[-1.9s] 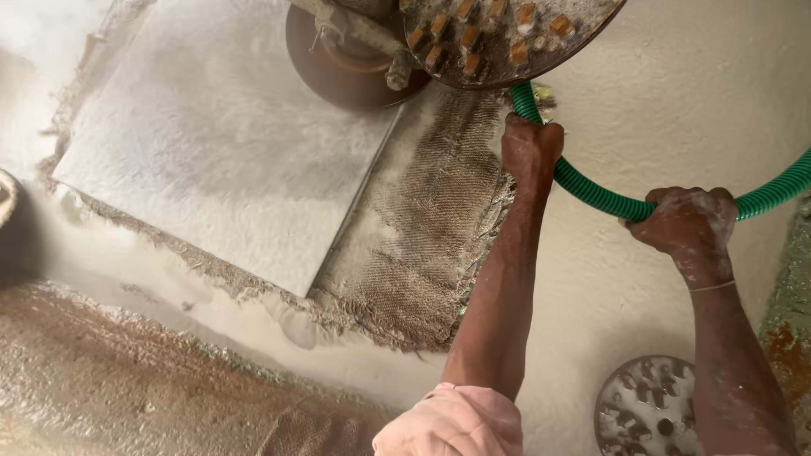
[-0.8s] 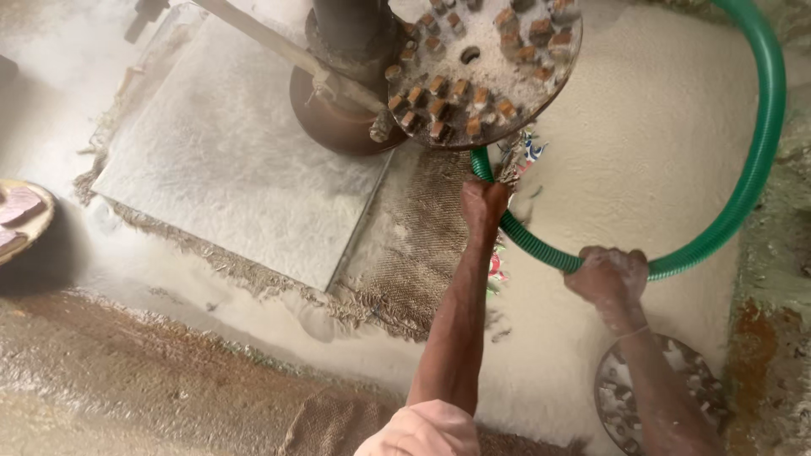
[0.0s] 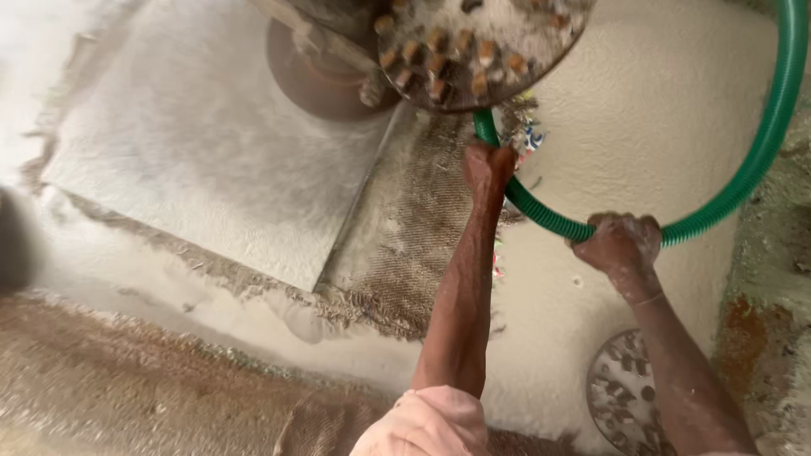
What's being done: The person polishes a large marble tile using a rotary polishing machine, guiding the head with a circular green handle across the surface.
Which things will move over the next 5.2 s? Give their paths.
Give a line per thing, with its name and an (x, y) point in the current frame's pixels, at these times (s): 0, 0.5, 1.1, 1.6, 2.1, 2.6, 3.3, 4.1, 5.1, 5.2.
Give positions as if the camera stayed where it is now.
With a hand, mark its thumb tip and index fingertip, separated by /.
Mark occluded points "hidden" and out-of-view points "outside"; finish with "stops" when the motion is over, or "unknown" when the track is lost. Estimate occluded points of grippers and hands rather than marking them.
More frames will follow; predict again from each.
rotary polishing machine with green ring handle: (471, 51) (451, 13) outside outside outside (235, 30) (203, 126) (149, 190) (270, 195) (286, 187)
left hand: (504, 159)/(496, 163) (491, 108)/(480, 111) (412, 83)/(403, 89) (316, 109)/(298, 99) (208, 166)/(191, 154) (164, 224)/(134, 198) (87, 288)/(76, 279) (9, 361)/outside (160, 342)/(150, 342) (184, 334)/(174, 330)
right hand: (568, 242)/(594, 248) (549, 200)/(576, 202) (463, 194)/(491, 217) (354, 282)/(368, 229) (616, 128)/(630, 113) (565, 171)/(567, 170) (509, 314)/(513, 313) (471, 409)/(447, 408) (532, 347)/(530, 345) (544, 330)/(544, 329)

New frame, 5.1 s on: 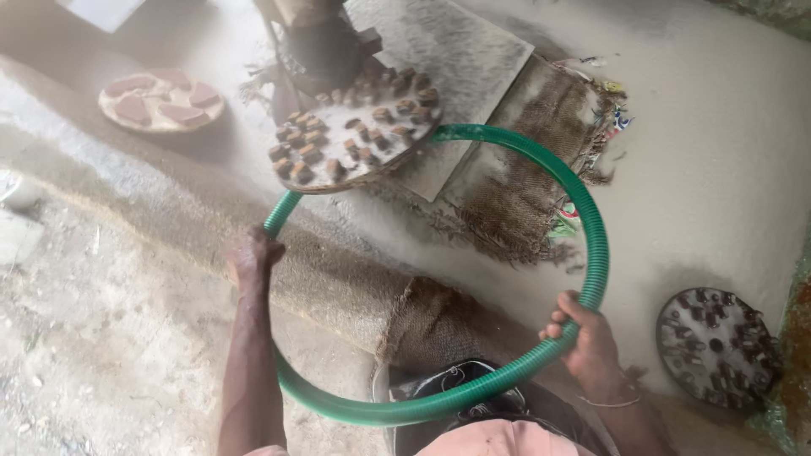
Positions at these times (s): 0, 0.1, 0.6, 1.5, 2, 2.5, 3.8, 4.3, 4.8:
rotary polishing machine with green ring handle: (357, 133) (371, 129) (406, 134) (446, 133) (455, 136) (476, 98) outside outside outside
left hand: (269, 240)/(263, 240) (285, 238)/(279, 234) (341, 240)/(336, 232) (395, 237)/(380, 237) (400, 238)/(394, 240) (442, 206)/(434, 206) (468, 42)/(461, 46) (427, 17)/(419, 19) (382, 14)/(376, 18)
right hand: (566, 297)/(566, 297) (583, 287)/(584, 286) (626, 253)/(630, 254) (622, 285)/(635, 282) (630, 294)/(634, 297) (680, 225)/(684, 227) outside/(756, 3) outside (632, 13)/(637, 18)

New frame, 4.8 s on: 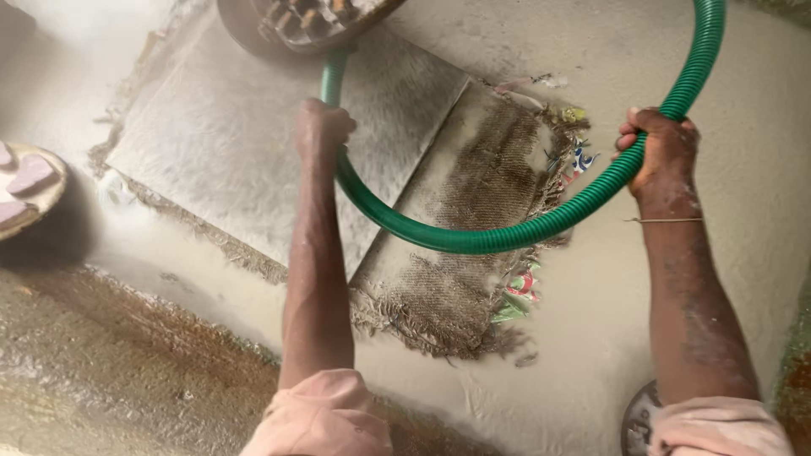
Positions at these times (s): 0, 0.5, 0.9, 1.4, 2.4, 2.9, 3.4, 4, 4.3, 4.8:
rotary polishing machine with green ring handle: (323, 23) (296, 26) (309, 26) (364, 32) (429, 43) (425, 52) (444, 52) (435, 71) (443, 78) (444, 125)
left hand: (344, 123)/(338, 126) (318, 124)/(310, 123) (329, 120)/(322, 119) (380, 132)/(372, 131) (470, 154)/(456, 157) (469, 156)/(458, 161) (472, 159)/(463, 163) (451, 184)/(447, 189) (441, 197)/(434, 200) (411, 237)/(406, 234)
right hand: (634, 112)/(640, 117) (602, 121)/(612, 124) (620, 110)/(626, 114) (681, 100)/(680, 102) unknown

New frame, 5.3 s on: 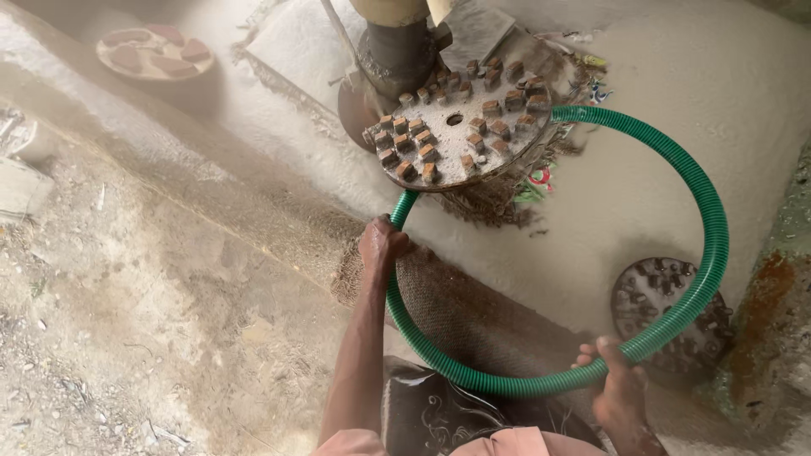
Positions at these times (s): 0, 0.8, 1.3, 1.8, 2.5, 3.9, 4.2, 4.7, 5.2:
rotary polishing machine with green ring handle: (460, 127) (440, 132) (438, 115) (421, 97) (442, 27) outside (362, 14) (365, 16) (391, 22)
left hand: (396, 236)/(391, 230) (375, 228)/(368, 221) (384, 214)/(365, 204) (376, 201)/(367, 198) (408, 144)/(400, 138) (330, 97)/(323, 85) (313, 108)/(306, 92) (331, 110)/(323, 96) (365, 120)/(359, 110)
right hand: (604, 343)/(601, 341) (614, 328)/(615, 332) (607, 314)/(607, 318) (623, 266)/(623, 271) (685, 188)/(686, 195) (593, 204)/(600, 207) (572, 214)/(579, 217) (600, 224)/(604, 225) (648, 210)/(648, 216)

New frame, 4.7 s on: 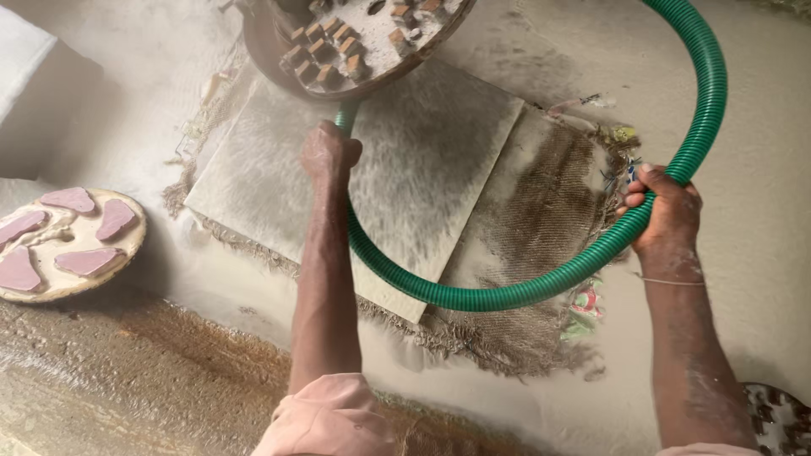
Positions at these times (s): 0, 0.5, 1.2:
rotary polishing machine with green ring handle: (361, 41) (384, 41) (366, 79)
left hand: (347, 144)/(337, 136) (379, 140)/(371, 135) (322, 193)/(318, 187)
right hand: (648, 169)/(653, 171) (696, 144)/(699, 150) (599, 252)/(611, 254)

